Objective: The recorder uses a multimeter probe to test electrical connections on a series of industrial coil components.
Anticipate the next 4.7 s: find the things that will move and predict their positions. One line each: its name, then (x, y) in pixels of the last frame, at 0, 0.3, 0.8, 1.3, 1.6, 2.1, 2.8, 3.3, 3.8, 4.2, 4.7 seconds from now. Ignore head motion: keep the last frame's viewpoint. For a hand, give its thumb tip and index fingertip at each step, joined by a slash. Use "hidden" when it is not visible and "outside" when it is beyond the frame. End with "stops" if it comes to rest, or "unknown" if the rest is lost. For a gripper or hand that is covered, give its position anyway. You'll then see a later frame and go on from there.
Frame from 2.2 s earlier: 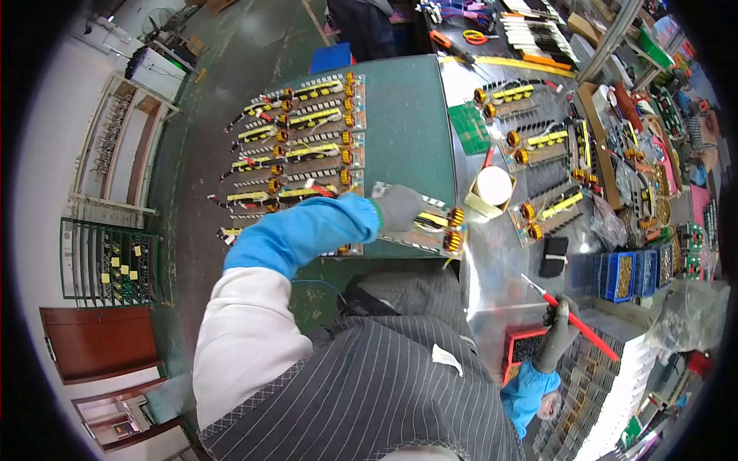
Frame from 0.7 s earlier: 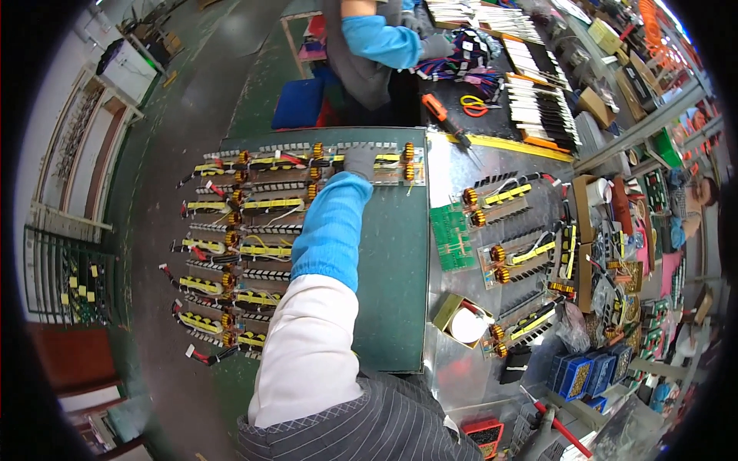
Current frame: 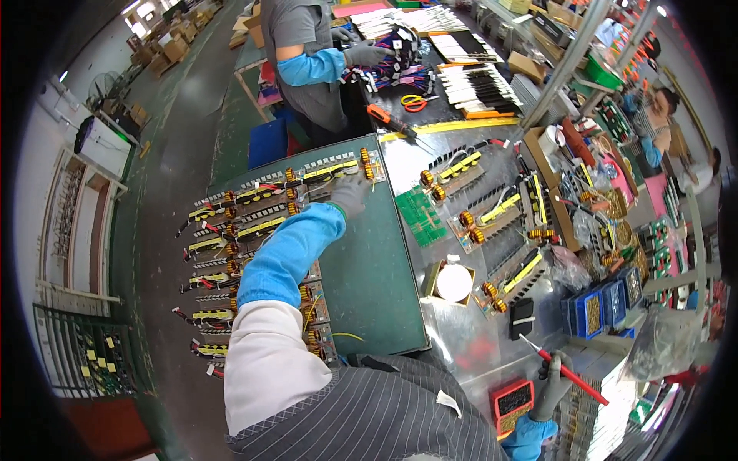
circuit board with coils and yellow transformers: (454, 172) (454, 172) (454, 172) (454, 172) (456, 168) (456, 167) (370, 238) (421, 330) (450, 337) (448, 330) (473, 345)
red-handled brush: (565, 370) (562, 385) (563, 378) (563, 367) (566, 362) (563, 362) (558, 375) (555, 389) (553, 402) (548, 393) (534, 384)
flat green circuit board: (421, 216) (421, 216) (422, 214) (408, 224) (411, 230) stops
left hand: (363, 203)/(367, 181) (396, 251)/(400, 233) (419, 222)/(428, 210) (420, 226)/(427, 222) (446, 178)/(448, 160) (452, 176)/(447, 163) (369, 238)/(359, 226) (419, 319)/(415, 321) (419, 313)/(413, 306) (424, 332)/(430, 314) (450, 348)/(461, 341)
right hand: (557, 355)/(553, 354) (557, 370)/(554, 366) (557, 362)/(553, 358) (554, 352)/(552, 350) (558, 348)/(554, 345) (556, 347)/(551, 347) (553, 359)/(550, 354) (550, 377)/(546, 369) (551, 390)/(548, 381) (541, 381)/(537, 371) (524, 372)/(521, 364)

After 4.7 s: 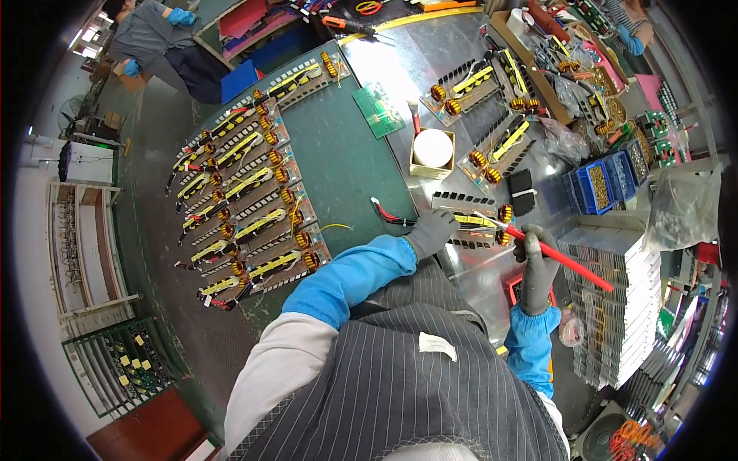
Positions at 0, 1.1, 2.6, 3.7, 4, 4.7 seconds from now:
circuit board with coils and yellow transformers: (472, 222) (462, 214) (462, 214) (470, 224) (475, 207) (465, 218)
red-handled brush: (545, 250) (478, 163) (457, 170) (514, 251) (510, 236) (503, 254)
yellow box with white paste tub: (432, 152) (432, 152) (435, 139) (461, 151) stops
left hand: (449, 232)/(459, 222) (418, 203)/(413, 183) (407, 143)/(408, 135) (446, 235)/(456, 213) (448, 221)/(453, 201) (425, 231)/(424, 202)
right hand: (530, 234)/(525, 227) (460, 155)/(455, 149) (447, 161)/(440, 149) (502, 238)/(505, 225) (500, 223)/(501, 214) (495, 235)/(500, 221)

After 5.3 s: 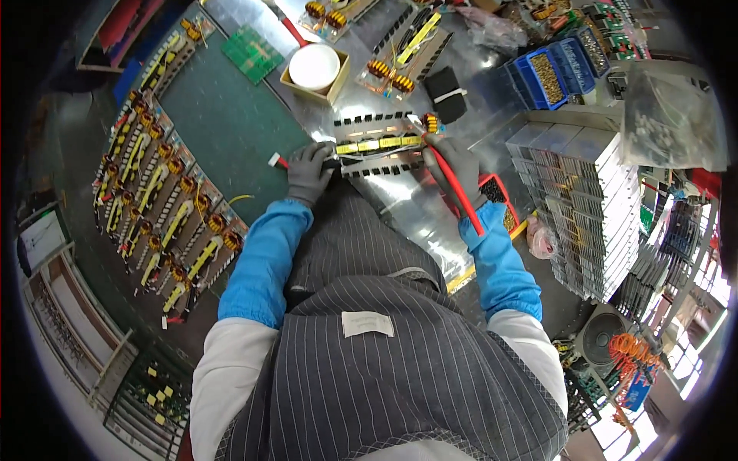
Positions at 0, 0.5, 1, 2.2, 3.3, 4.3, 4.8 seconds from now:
red-handled brush: (449, 172) (437, 166) (436, 169) (429, 170) (420, 170) (409, 162) (404, 160)
right hand: (428, 152)/(430, 136) (420, 147)/(419, 133) (419, 149)/(419, 134) (410, 146)/(409, 131) (398, 148)/(397, 133) (378, 141)/(377, 130) (373, 138)/(371, 126)

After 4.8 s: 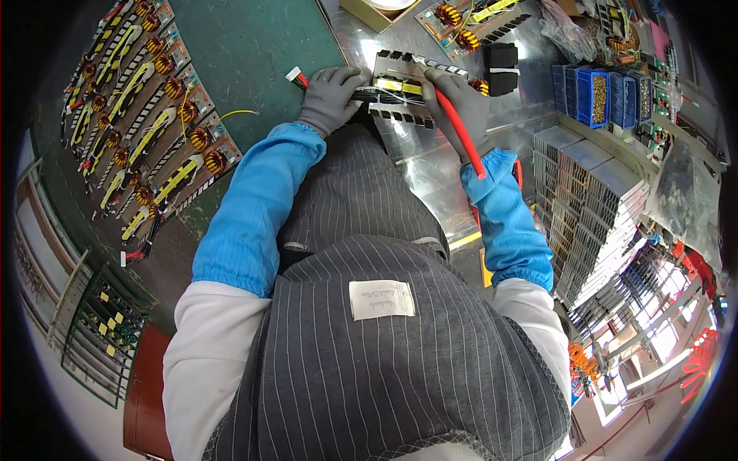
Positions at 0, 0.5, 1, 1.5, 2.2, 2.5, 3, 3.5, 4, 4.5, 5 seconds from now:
red-handled brush: (453, 118) (483, 54) (448, 9) (426, 39) (450, 127) (442, 133) (432, 123) (429, 124) (429, 119) (421, 114) (451, 31)
right hand: (427, 82)/(428, 69) (448, 26)/(444, 10) outside (409, 22)/outside (427, 98)/(431, 81) (418, 98)/(420, 81) (411, 95)/(413, 80) (405, 94)/(406, 77) (403, 87)/(404, 72) (397, 82)/(396, 68) (417, 7)/outside

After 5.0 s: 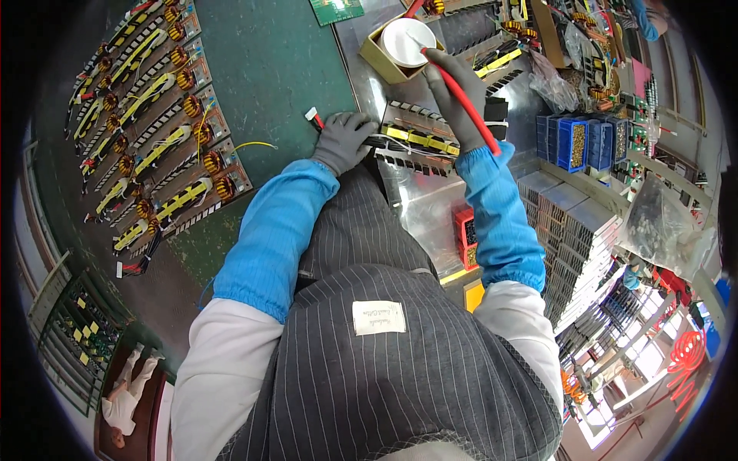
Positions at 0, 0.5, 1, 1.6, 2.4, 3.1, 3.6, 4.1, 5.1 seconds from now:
red-handled brush: (458, 91) (430, 96) (528, 167) (501, 173) (489, 148) (485, 148) (466, 169) (468, 157) (477, 167)
right hand: (431, 67)/(432, 51) (418, 78)/(416, 58) (504, 141)/(507, 131) (482, 161)/(473, 166) (461, 153)/(462, 161) (452, 154)/(451, 161) (439, 163)/(437, 164) (437, 153)/(435, 157) (447, 152)/(438, 159)

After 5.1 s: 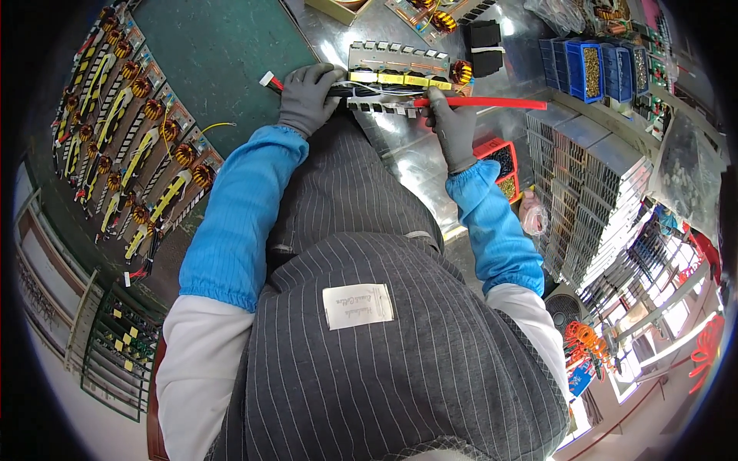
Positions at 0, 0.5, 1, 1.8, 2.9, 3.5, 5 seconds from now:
red-handled brush: (472, 101) (453, 103) (443, 99) (497, 85) (393, 27) (505, 100) (422, 66)
right hand: (432, 89)/(424, 98) (407, 101)/(408, 102) (400, 94)/(400, 97) (428, 55)/(427, 46) (373, 6)/outside (454, 69)/(455, 59) (377, 83)/(385, 87)

